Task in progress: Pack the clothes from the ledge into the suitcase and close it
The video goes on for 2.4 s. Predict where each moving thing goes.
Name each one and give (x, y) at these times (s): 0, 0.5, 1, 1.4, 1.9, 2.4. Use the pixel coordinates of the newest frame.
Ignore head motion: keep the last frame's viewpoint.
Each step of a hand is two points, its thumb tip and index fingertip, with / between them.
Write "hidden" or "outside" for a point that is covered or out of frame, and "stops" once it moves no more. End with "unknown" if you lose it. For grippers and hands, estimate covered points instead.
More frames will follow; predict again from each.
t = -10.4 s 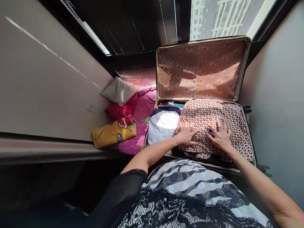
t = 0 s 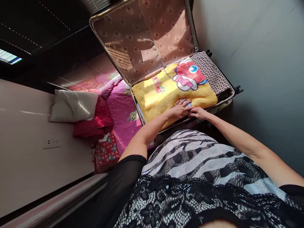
brown suitcase strap: hidden (191, 116) (187, 103) (186, 107) stops
left hand: (183, 116)/(193, 108) (184, 114)/(193, 107) (182, 106)/(187, 103) (176, 73)/(173, 66) (182, 78)/(178, 72) (154, 89)/(152, 86)
right hand: (188, 116)/(190, 117) (198, 114)/(196, 117) (184, 88)/(187, 91) (186, 94)/(187, 98) stops

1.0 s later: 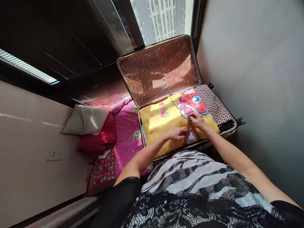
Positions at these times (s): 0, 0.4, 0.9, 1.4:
left hand: (184, 133)/(189, 130) (181, 101)/(179, 95) (186, 106)/(183, 100) (160, 113)/(158, 109)
right hand: (187, 117)/(190, 119) (189, 122)/(190, 125) stops

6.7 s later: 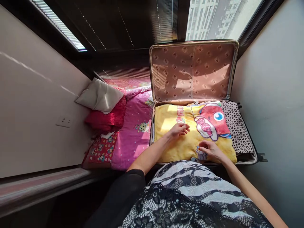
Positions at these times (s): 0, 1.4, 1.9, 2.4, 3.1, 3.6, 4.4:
white pillow with pink cartoon print: (100, 96) (96, 95) (95, 93) (85, 104) (182, 124) (190, 126) (183, 124)
left hand: (185, 123)/(184, 127) (104, 108)/(106, 106) (93, 97)/(96, 96) unknown
right hand: (197, 147)/(199, 148) (179, 143)/(176, 139) (173, 136)/(169, 127) (122, 121)/(116, 106) (208, 138)/(208, 129) (188, 122)/(186, 111) (185, 122)/(184, 116)

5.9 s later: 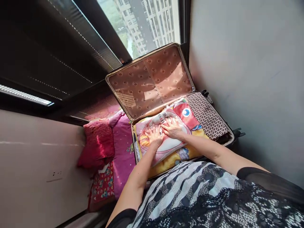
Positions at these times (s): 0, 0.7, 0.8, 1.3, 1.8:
left hand: (162, 133)/(159, 125) (167, 138)/(162, 128) (166, 138)/(161, 129) (168, 140)/(163, 131) (172, 140)/(165, 131)
right hand: (163, 130)/(161, 125) (172, 136)/(168, 129) (171, 137)/(168, 130) (163, 87)/(159, 82) (152, 58)/(153, 53)

